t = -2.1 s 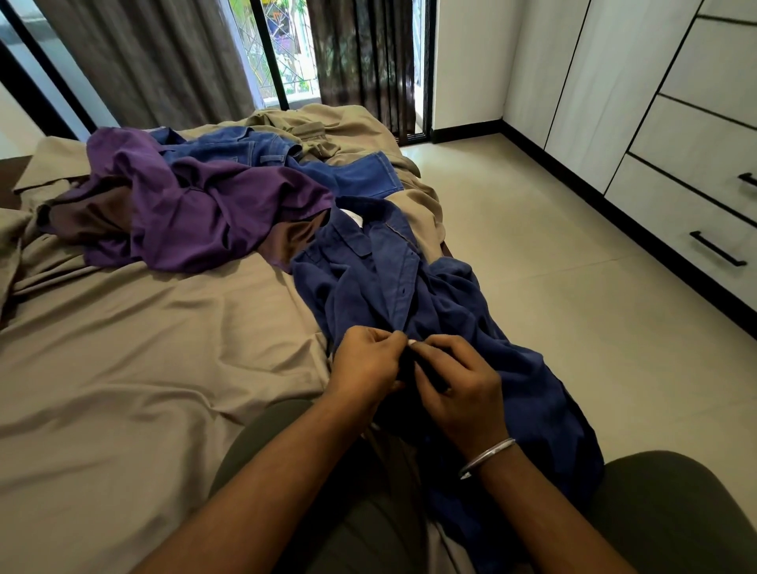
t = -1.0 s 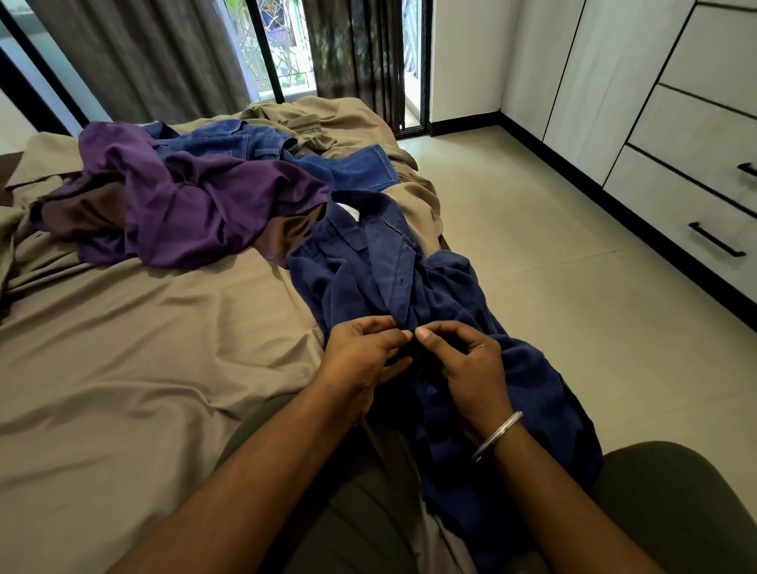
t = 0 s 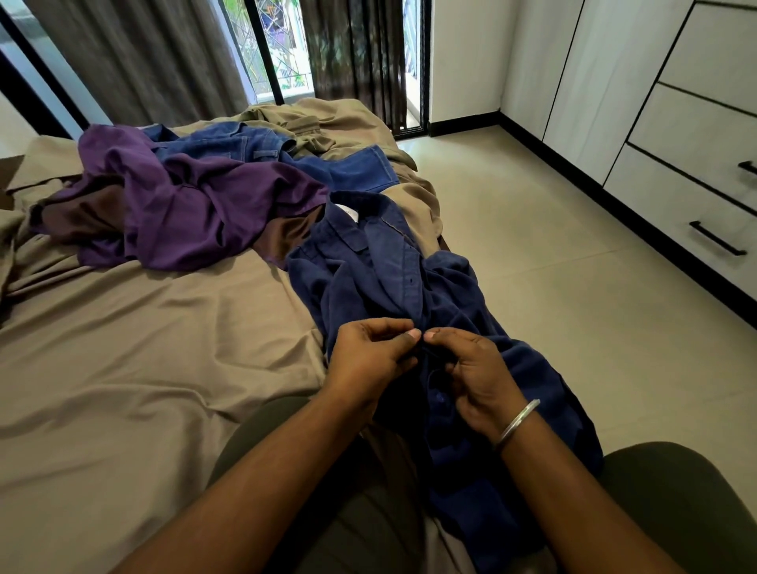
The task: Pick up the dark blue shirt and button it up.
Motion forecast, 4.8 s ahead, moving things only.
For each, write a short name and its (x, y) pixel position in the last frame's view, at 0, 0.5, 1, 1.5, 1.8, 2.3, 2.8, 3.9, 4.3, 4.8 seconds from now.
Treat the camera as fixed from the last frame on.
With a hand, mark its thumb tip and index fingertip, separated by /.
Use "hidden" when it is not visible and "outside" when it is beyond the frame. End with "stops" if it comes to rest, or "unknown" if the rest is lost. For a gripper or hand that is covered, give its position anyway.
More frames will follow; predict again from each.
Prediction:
dark blue button-up shirt: (435, 379) (436, 378) (440, 381) (436, 380) (431, 384) (439, 397) (436, 381) (410, 362) (413, 366) (427, 369)
left hand: (418, 329)/(418, 323) (404, 324)/(401, 304) (436, 333)/(416, 303) (417, 329)/(405, 310) (412, 335)/(402, 316) (423, 386)/(425, 392) (396, 350)/(413, 353) (369, 293)/(347, 279) (392, 295)/(388, 293) (401, 311)/(399, 308)
right hand: (426, 336)/(419, 335) (421, 332)/(413, 331) (429, 329)/(422, 330) (425, 327)/(416, 329) (418, 334)/(413, 330) (420, 348)/(431, 340) (435, 326)/(437, 332) (429, 303)/(403, 283) (408, 314)/(420, 292) (424, 314)/(421, 316)

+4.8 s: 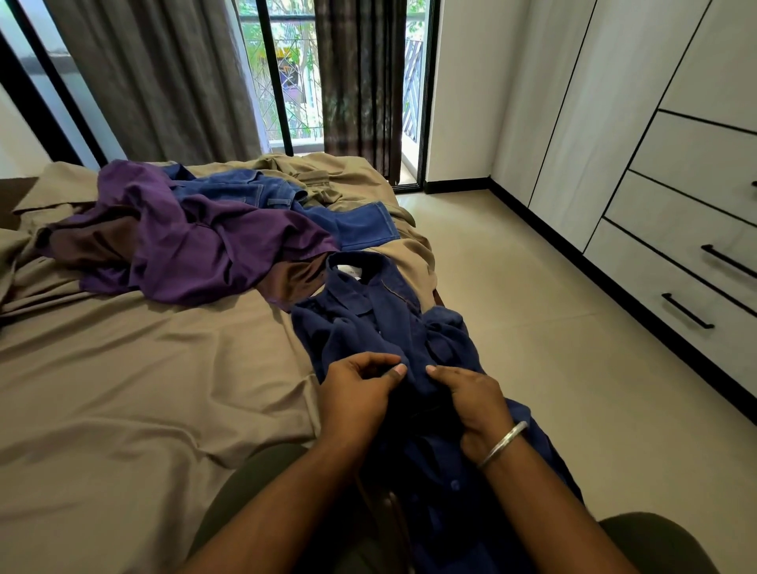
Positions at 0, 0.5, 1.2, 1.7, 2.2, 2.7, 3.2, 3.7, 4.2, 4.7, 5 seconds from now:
dark blue button-up shirt: (423, 424) (419, 427) (418, 432) (421, 432) (418, 436) (417, 438) (424, 448) (435, 458) (428, 440) (431, 428) (427, 411)
left hand: (402, 364)/(400, 360) (399, 362)/(397, 363) (394, 365)/(396, 367) (393, 365)/(398, 366) (410, 369)/(407, 375) (389, 381)/(401, 387) (395, 405)/(411, 413) (412, 465)/(406, 476) (383, 350)/(377, 335) (368, 333)/(362, 319) (352, 281)/(347, 275)
right hand: (423, 368)/(420, 370) (413, 359)/(419, 348) (402, 365)/(403, 360) (410, 361)/(399, 362) (403, 378)/(398, 367) (396, 392)/(401, 385) (405, 405)/(408, 406) (429, 406)/(435, 432) (417, 359)/(421, 375) (469, 318)/(476, 328) (437, 309)/(443, 306)

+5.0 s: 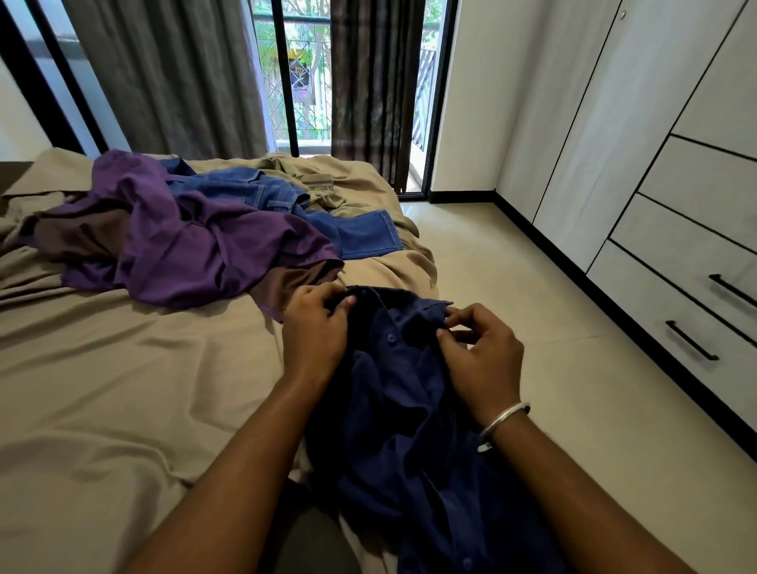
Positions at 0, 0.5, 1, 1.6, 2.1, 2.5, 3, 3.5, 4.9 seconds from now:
dark blue button-up shirt: (423, 444) (406, 445) (404, 444) (404, 450) (410, 447) (411, 449) (413, 450) (418, 452) (424, 469)
left hand: (351, 296)/(346, 289) (370, 318)/(353, 341) (394, 346)/(383, 345) (389, 343)/(383, 341) (386, 341)/(389, 347) (385, 344)/(391, 355) (395, 349)/(398, 358) (394, 351)/(405, 366) (408, 367)/(397, 392)
right hand: (441, 332)/(448, 329) (394, 350)/(398, 347) (398, 359)/(406, 348) (405, 344)/(408, 331) (402, 348)/(404, 332) (406, 349)/(403, 340) (403, 358)/(402, 352) (403, 367)/(403, 355) (441, 366)/(435, 336)

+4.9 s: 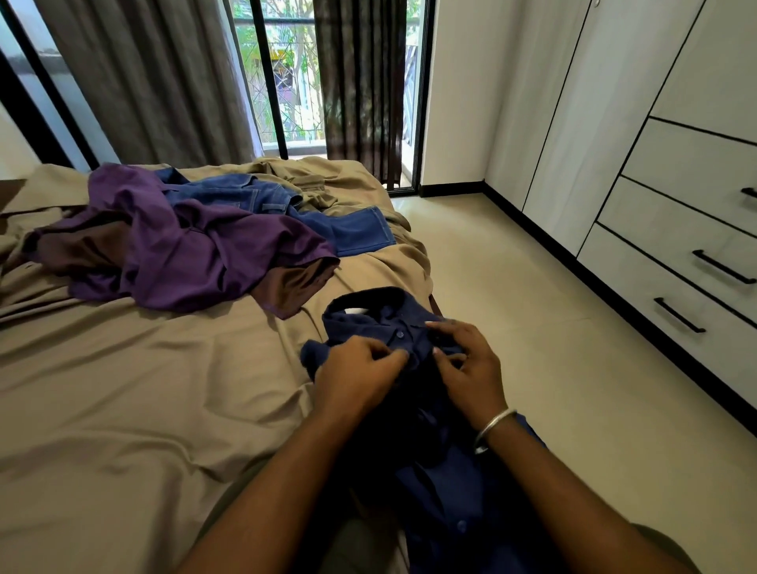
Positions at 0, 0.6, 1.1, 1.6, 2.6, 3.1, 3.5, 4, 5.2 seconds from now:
dark blue button-up shirt: (426, 444) (435, 419) (418, 406) (412, 404) (438, 429) (459, 439) (457, 409) (471, 392) (563, 300)
left hand: (406, 351)/(396, 375) (395, 330)/(382, 328) (362, 302)/(366, 303) (365, 295)/(372, 313) (427, 353)/(416, 352) (436, 351)/(436, 354) (446, 331)/(445, 341) (458, 351)/(456, 353) (518, 255)/(519, 252)
right hand: (436, 350)/(429, 322) (426, 317)/(417, 312) (384, 306)/(365, 305) (383, 309)/(367, 309) (419, 352)/(419, 349) (445, 359)/(438, 351) (452, 332)/(447, 330) (463, 347)/(460, 346) (520, 245)/(514, 243)

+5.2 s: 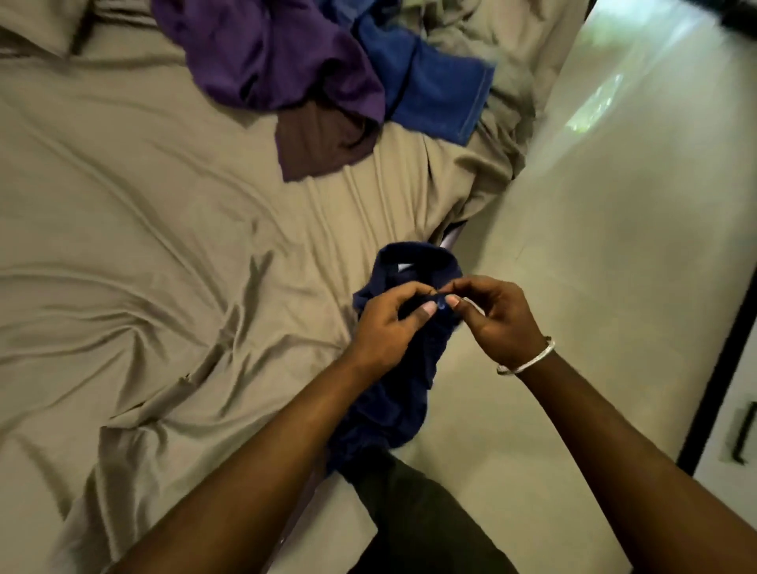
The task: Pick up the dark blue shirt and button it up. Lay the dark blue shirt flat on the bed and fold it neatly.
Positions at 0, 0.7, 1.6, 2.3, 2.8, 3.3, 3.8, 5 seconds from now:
dark blue button-up shirt: (400, 373) outside outside hidden hidden outside outside outside
left hand: (433, 302)/(440, 299) (583, 468)/(582, 439) unknown
right hand: (448, 295)/(443, 289) (633, 436)/(632, 459) (756, 233)/(636, 221) unknown

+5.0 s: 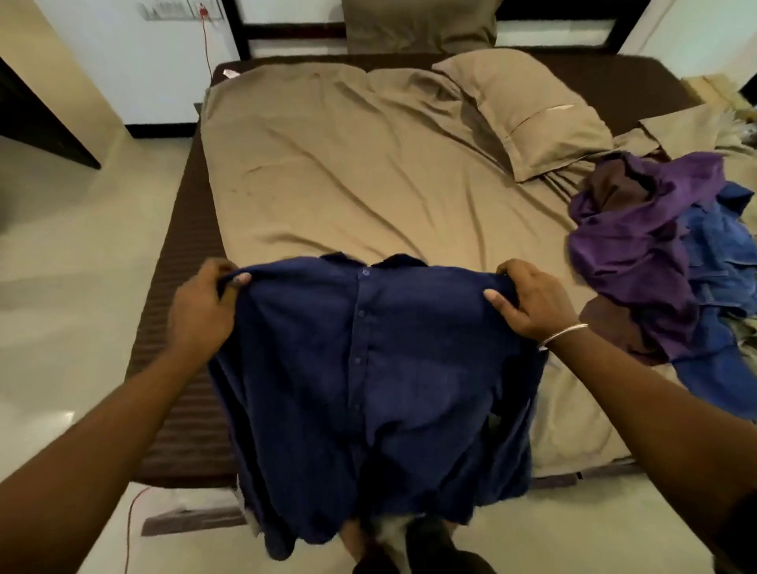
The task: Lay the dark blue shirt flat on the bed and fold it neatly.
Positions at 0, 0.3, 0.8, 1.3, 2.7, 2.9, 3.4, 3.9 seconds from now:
dark blue button-up shirt: (373, 391) (370, 402) (366, 334) (363, 349) (385, 353) stops
left hand: (239, 276)/(231, 276) (280, 333)/(271, 337) (277, 242)/(270, 230) (313, 276)/(300, 258) (401, 339)/(390, 316) (402, 339)/(390, 316) (401, 338)/(390, 315) (451, 359)/(453, 354)
right hand: (493, 284)/(504, 278) (464, 307)/(455, 306) (431, 229)/(423, 206) (397, 274)/(406, 253) (460, 448)/(467, 453) (487, 439)/(482, 444) (474, 450)/(456, 452) (458, 452)/(462, 453)

